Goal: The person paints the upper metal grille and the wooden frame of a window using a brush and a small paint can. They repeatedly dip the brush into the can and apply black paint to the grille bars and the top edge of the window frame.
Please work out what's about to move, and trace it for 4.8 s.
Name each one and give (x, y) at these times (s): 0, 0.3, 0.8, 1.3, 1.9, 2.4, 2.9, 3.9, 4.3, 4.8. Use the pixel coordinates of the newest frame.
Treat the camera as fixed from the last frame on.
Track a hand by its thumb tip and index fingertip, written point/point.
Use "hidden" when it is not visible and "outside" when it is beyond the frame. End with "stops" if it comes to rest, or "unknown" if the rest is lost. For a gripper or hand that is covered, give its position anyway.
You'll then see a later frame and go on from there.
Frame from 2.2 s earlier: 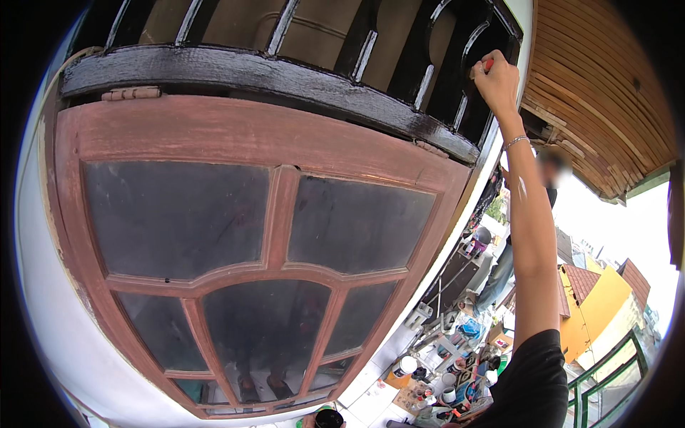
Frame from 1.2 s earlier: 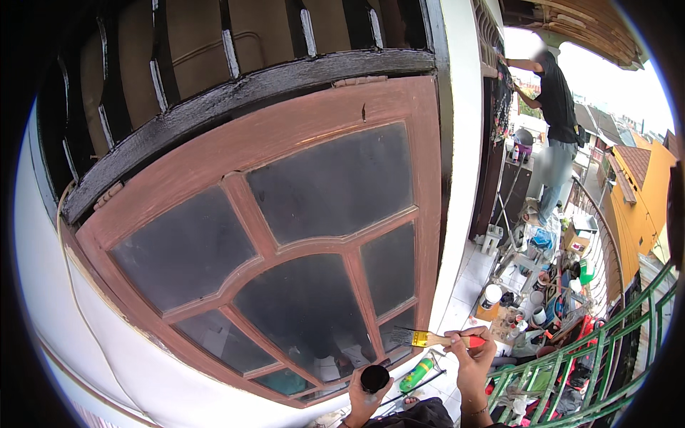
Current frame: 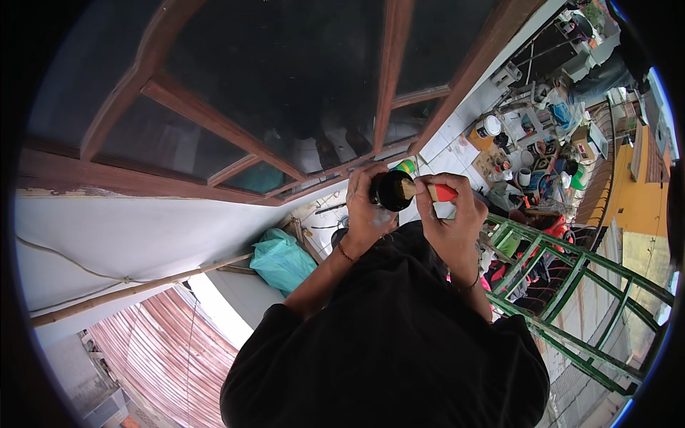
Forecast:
wooden paintbrush with red tip: (412, 189) (416, 185) (437, 182) (448, 184) (462, 178) (458, 158) hidden hidden hidden hidden
small can of black paint: (390, 190) (393, 187) (401, 181) (407, 180) (413, 177) (407, 160) (394, 165) (361, 171) stops
left hand: (400, 194)/(384, 169) (402, 193)/(387, 165) (411, 191)/(396, 160) (415, 191)/(402, 161) (419, 188)/(408, 160) (425, 170)/(402, 149) (414, 173)/(393, 154) (385, 175)/(357, 158) (387, 175)/(353, 160) (381, 177)/(355, 167)
right hand: (417, 185)/(432, 179) (420, 181)/(437, 175) (450, 188)/(467, 183) (462, 193)/(476, 186) (486, 175)/(494, 172) (481, 154)/(474, 153) unknown

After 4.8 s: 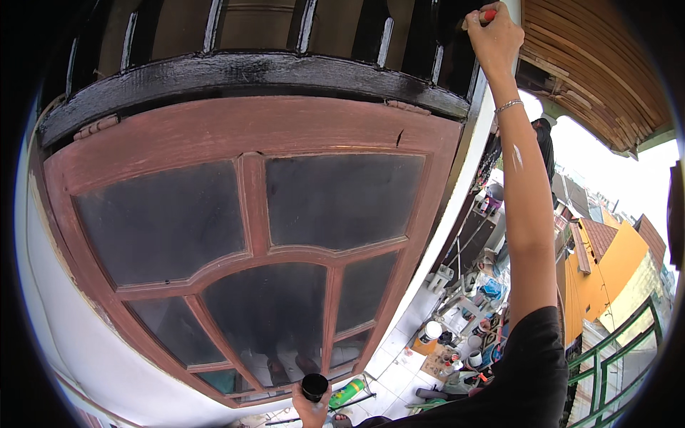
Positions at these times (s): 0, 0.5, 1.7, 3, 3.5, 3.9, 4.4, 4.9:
wooden paintbrush with red tip: (474, 20) (479, 21) outside (460, 6) (453, 12) outside (452, 29) (459, 12)
right hand: (477, 13)/(485, 15) (476, 9)/(490, 8) outside (463, 0)/outside (447, 9)/(455, 4) outside (453, 17)/(461, 16) (455, 11)/(461, 6)

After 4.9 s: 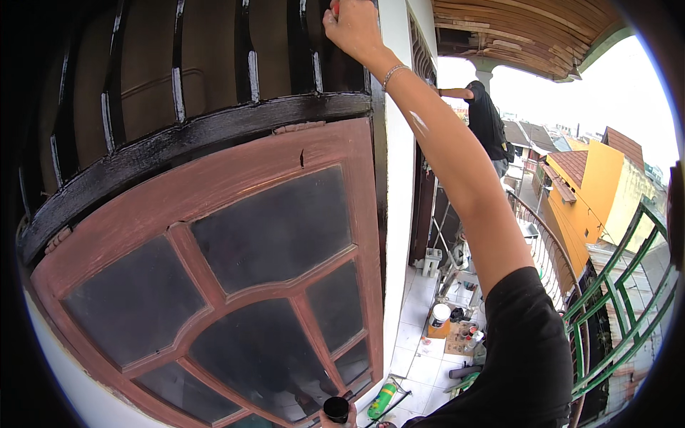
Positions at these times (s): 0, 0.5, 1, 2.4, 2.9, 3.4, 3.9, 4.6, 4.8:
wooden paintbrush with red tip: (334, 11) (324, 22) (333, 26) (340, 32) (329, 30) (332, 17) (342, 47) (333, 31) (329, 40)
small can of black paint: (336, 411) (338, 413) (339, 413) (344, 411) (345, 408) (351, 406) (350, 406) (349, 398) (349, 396)
left hand: (353, 406)/(325, 405) (357, 409)/(329, 405) (358, 409)/(331, 405) (362, 410)/(337, 404) (361, 406)/(337, 401) (363, 404)/(343, 400) (364, 403)/(343, 399) (366, 403)/(343, 395) (368, 404)/(347, 395)
right hand: (330, 11)/(334, 4) (328, 24)/(329, 19) (328, 29)/(333, 24) (336, 15)/(340, 9) (330, 13)/(335, 6) (327, 14)/(332, 4) (340, 31)/(344, 23) (327, 37)/(333, 31) (323, 42)/(329, 33)

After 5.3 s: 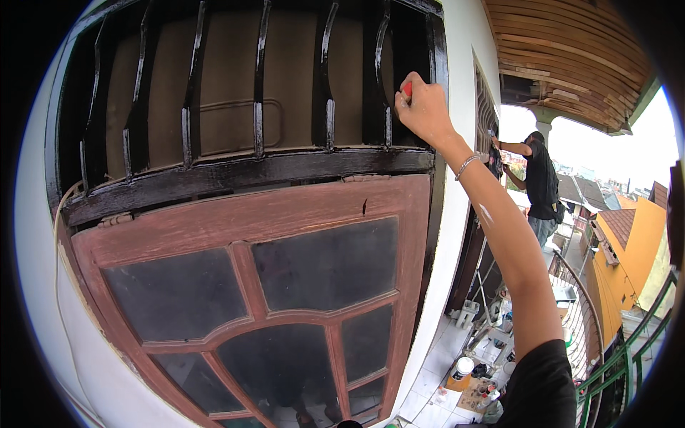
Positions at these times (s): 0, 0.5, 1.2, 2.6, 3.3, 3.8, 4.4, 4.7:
wooden paintbrush with red tip: (407, 92) (412, 106) (411, 107) (407, 106) (416, 107) (425, 102) (543, 291) (518, 314)
small can of black paint: (349, 425) hidden hidden hidden hidden hidden outside outside
left hand: outside/(341, 424) outside/(340, 421) outside/(333, 420) outside/(333, 419) outside/(334, 420) outside/(333, 423) outside outside
right hand: (400, 95)/(405, 91) (405, 105)/(409, 101) (403, 105)/(411, 103) (400, 110)/(408, 104) (413, 111)/(417, 104) (413, 103)/(421, 98) (552, 318)/(557, 319) (453, 399)/(472, 390)

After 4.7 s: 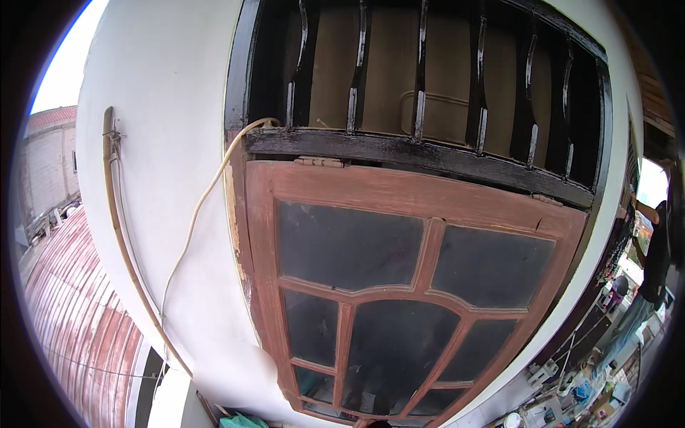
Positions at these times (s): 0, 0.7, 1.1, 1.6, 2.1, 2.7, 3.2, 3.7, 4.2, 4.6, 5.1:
wooden paintbrush with red tip: (598, 369) (542, 390) (516, 396) (481, 399) (468, 397) (452, 390) (455, 393) (448, 392) (449, 397) (445, 395) (422, 392)
small can of black paint: (379, 425) (365, 426) (378, 426) outside outside (364, 418) (368, 421) (358, 420) (352, 422) (358, 423) (349, 413)
left hand: outside/(380, 416) outside/(365, 419) outside/(373, 419) outside/(367, 427) outside/(365, 425) (380, 423)/(361, 409) (381, 427)/(361, 414) (370, 427)/(351, 411) outside/(344, 415) outside/(351, 415) (361, 421)/(344, 405)
right hand: outside (523, 411)/(535, 407) (537, 399)/(535, 390) (504, 396)/(499, 391) (478, 402)/(471, 399) (468, 399)/(466, 394) (477, 392)/(468, 389) (475, 393)/(466, 389) (476, 391)/(463, 391) (468, 385)/(458, 385) (445, 386)/(440, 388)

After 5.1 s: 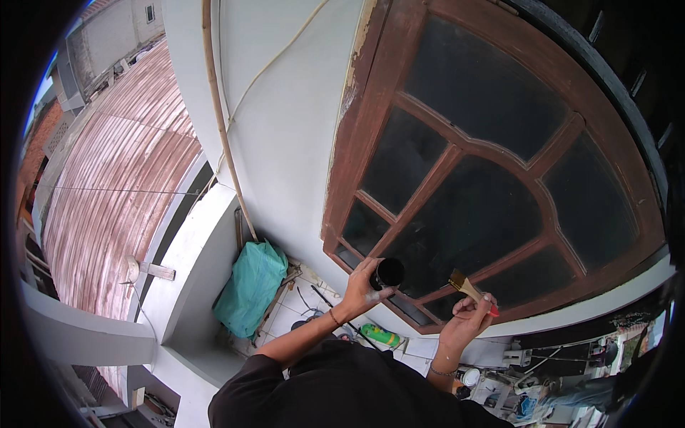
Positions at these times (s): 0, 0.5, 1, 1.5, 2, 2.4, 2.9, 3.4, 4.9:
wooden paintbrush with red tip: (467, 288) (443, 308) (423, 305) (418, 303) (421, 303) (427, 304) (430, 299) (430, 295) (614, 278)
small can of black paint: (387, 274) (388, 285) (395, 296) (398, 299) (400, 298) (394, 295) (391, 284) (391, 280) (397, 289)
left hand: (394, 288)/(387, 262) (392, 297)/(389, 270) (395, 304)/(394, 279) (398, 307)/(397, 281) (399, 307)/(399, 280) (395, 305)/(394, 278) (394, 295)/(389, 270) (395, 294)/(387, 267) (406, 304)/(403, 287)
right hand: (490, 296)/(483, 294) (469, 315)/(466, 310) (433, 308)/(437, 306) (422, 302)/(427, 300) (428, 302)/(431, 301) (446, 306)/(442, 306) (455, 297)/(448, 300) (457, 292)/(451, 294) (620, 306)/(617, 295)

